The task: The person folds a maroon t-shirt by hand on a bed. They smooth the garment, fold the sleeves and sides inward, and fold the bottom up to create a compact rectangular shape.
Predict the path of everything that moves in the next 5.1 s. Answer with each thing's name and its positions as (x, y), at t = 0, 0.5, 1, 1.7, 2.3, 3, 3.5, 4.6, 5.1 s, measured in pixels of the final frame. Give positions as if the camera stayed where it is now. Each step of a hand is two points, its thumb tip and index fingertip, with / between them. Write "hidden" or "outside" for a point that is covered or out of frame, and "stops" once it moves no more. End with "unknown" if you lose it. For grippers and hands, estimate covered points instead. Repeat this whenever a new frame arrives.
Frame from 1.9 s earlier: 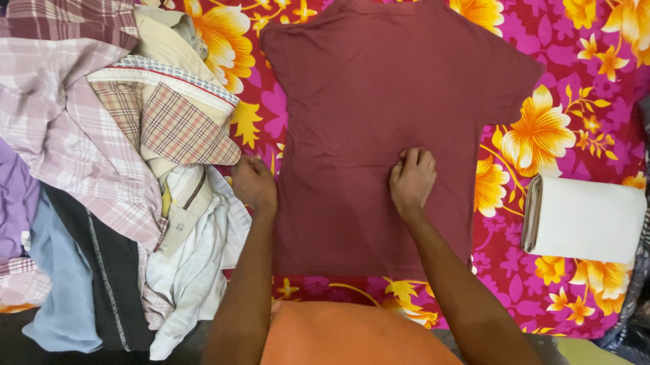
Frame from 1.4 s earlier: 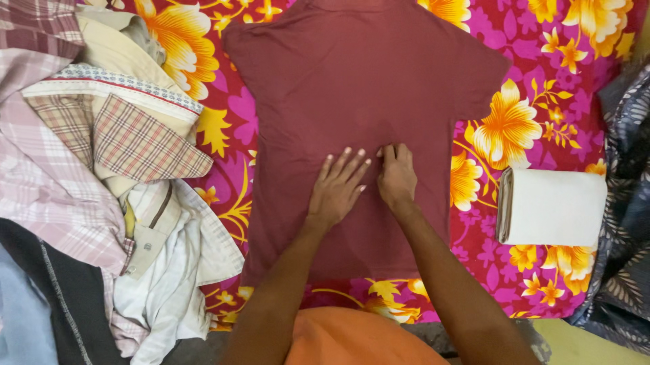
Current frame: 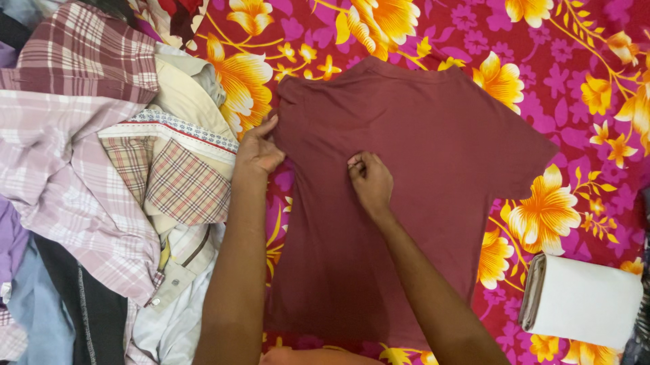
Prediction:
maroon t-shirt: (386, 201) (392, 205) (391, 199) (397, 190) (386, 183) stops
left hand: (274, 121)/(272, 115) (272, 92)/(267, 98) (260, 65)/(257, 77) (265, 69)/(258, 71) (259, 67)/(230, 47) (281, 118)/(277, 108) (325, 110)/(303, 82) (293, 79)/(271, 52) (339, 186)/(334, 160)
right hand: (354, 166)/(353, 165) (368, 146)/(362, 145) (379, 67)/(394, 61) (380, 50)/(387, 29) (351, 63)/(371, 31) (302, 87)/(310, 52) (343, 109)/(359, 80) (350, 165)/(360, 145) (354, 167)/(362, 147)

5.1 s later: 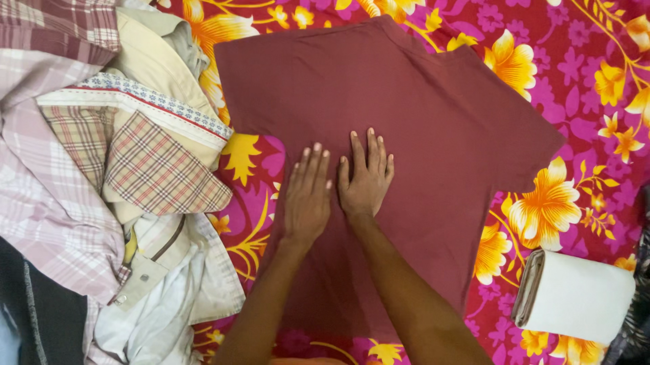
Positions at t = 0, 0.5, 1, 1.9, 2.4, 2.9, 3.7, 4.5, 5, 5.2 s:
maroon t-shirt: (381, 180) (381, 180) (381, 180) (381, 180) (381, 180) (381, 180) (403, 182) (412, 186) (407, 156) (409, 136)
left hand: (328, 178)/(323, 149) (275, 183)/(264, 186) (311, 201)/(303, 166) (264, 201)/(251, 172) (261, 202)/(249, 172) (262, 199)/(252, 172) (270, 272)/(255, 278) (258, 286)/(256, 278) (272, 173)/(283, 160) (284, 111)/(293, 102)
right hand: (345, 157)/(355, 135) (343, 155)/(354, 132) (343, 153)/(355, 130) (343, 152)/(354, 130) (276, 258)/(287, 224) (350, 259)/(369, 230) (447, 314)/(466, 315) (475, 301)/(472, 300) (523, 217)/(516, 213) (569, 164)/(538, 166)

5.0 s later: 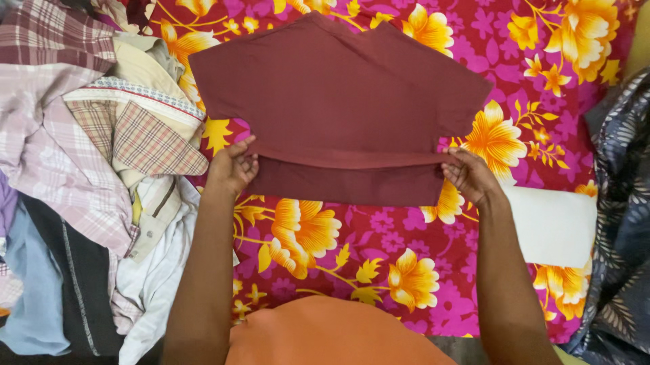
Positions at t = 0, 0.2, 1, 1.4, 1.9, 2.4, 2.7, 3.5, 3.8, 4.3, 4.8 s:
maroon t-shirt: (343, 117) (345, 106) (341, 103) (342, 103) (334, 112) (330, 152) (331, 152) (325, 149) (324, 148) (327, 143) (317, 150)
left hand: (243, 145)/(252, 137) (245, 99)/(253, 95) (249, 166)/(246, 168) (243, 169)/(242, 173) (226, 178)/(220, 179) (227, 218)/(221, 211) (249, 177)/(246, 167) (241, 156)/(221, 149) (238, 190)/(224, 197) (228, 206)/(223, 209) (243, 221)/(232, 221)
right hand: (455, 151)/(451, 150) (475, 99)/(456, 108) (432, 181)/(434, 179) (432, 183)/(435, 183) (435, 191)/(441, 190) (424, 225)/(430, 223) (419, 185)/(424, 177) (415, 166)/(427, 151) (408, 196)/(424, 197) (424, 217)/(430, 223) (345, 212)/(347, 199)

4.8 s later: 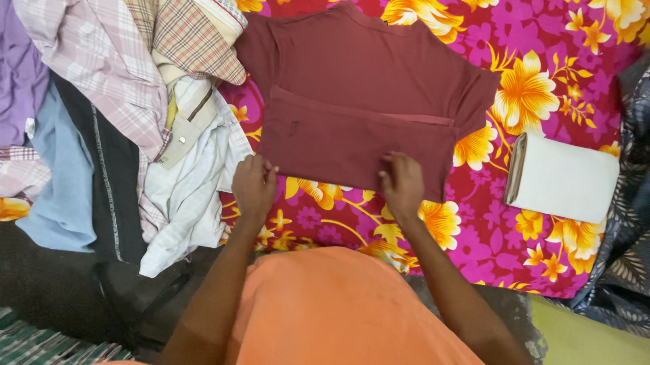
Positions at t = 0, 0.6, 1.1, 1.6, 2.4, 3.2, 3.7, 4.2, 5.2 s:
left hand: (277, 169)/(267, 167) (285, 168)/(260, 171) (293, 177)/(257, 167) (296, 189)/(256, 170) (299, 171)/(276, 153) (361, 191)/(353, 166) (360, 190)/(350, 162) (366, 193)/(351, 158) (377, 178)/(361, 149)
right hand: (382, 173)/(388, 159) (286, 165)/(272, 131) (279, 115)/(274, 85) (312, 173)/(302, 142) (418, 176)/(422, 165) (461, 133)/(468, 129) (365, 175)/(364, 149) (405, 134)/(420, 107) (433, 191)/(442, 175)

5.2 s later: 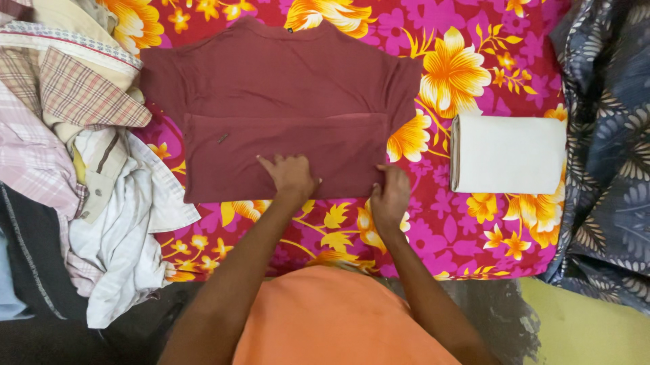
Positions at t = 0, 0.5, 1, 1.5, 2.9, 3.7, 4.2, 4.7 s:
maroon t-shirt: (284, 114) (284, 114) (284, 115) (279, 115) (264, 123) (260, 114) (257, 122) (257, 122)
left hand: (320, 185)/(300, 159) (344, 207)/(337, 143) (369, 155)/(344, 137) (382, 168)/(358, 165) (311, 177)/(298, 176) (316, 188)/(308, 164) (316, 207)/(304, 149) (314, 164)/(295, 149)
right hand: (377, 187)/(382, 169) (385, 169)/(398, 139) (372, 179)/(384, 182) (397, 149)/(394, 145) (339, 169)/(347, 167) (334, 182)/(339, 166) (313, 166)/(320, 136) (337, 94)/(348, 72)

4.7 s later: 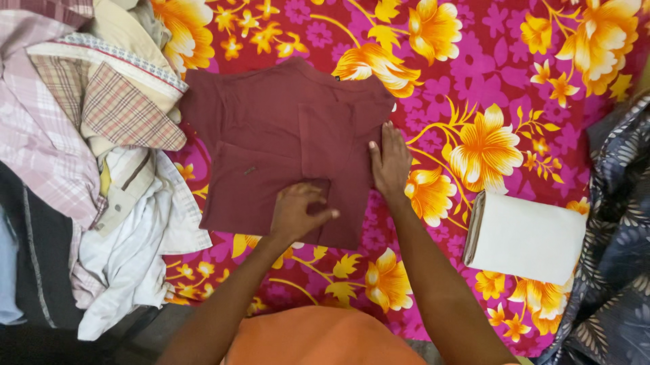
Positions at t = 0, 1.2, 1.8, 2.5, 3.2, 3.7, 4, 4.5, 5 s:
left hand: (336, 211)/(319, 190) (338, 151)/(339, 132) (307, 149)/(293, 124) (297, 149)/(290, 124) (294, 148)/(288, 124) (296, 146)/(289, 122) (298, 147)/(291, 122) (322, 151)/(295, 114) (195, 129)/(180, 122)
right hand: (372, 143)/(388, 123) (354, 156)/(367, 137) (370, 105)/(397, 84) (304, 151)/(303, 124) (333, 153)/(349, 133) (349, 102)/(375, 86) (328, 166)/(349, 148) (304, 199)/(328, 175) (304, 178)/(313, 168)

